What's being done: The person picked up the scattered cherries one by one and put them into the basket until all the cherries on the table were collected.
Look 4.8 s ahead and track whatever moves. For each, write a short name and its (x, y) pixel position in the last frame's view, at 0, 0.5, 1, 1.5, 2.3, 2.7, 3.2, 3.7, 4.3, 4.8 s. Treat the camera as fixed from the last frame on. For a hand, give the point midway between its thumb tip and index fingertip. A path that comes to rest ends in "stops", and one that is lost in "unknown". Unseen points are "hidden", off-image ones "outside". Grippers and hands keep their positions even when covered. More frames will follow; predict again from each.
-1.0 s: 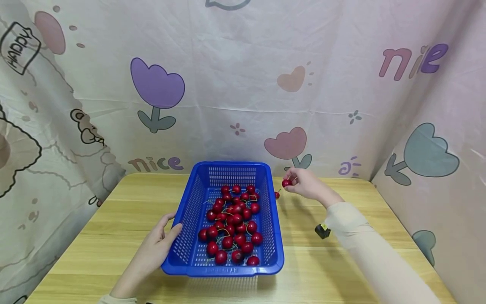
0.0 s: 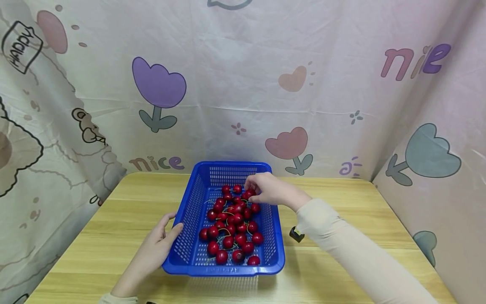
red cherry: (251, 193) (246, 203) hidden hidden hidden hidden hidden hidden hidden hidden
red cherry: (278, 195) (278, 195) (278, 195) (278, 195) (278, 195) (278, 195) (278, 195) (280, 196) (291, 187) (286, 171)
left hand: (174, 219) (174, 219) (174, 219) (174, 219) (173, 215) (171, 207) (174, 213) stops
right hand: (243, 197) (237, 208) (237, 198) (264, 170) (276, 185) (276, 188) (273, 193) (273, 199) (284, 190) (278, 173)

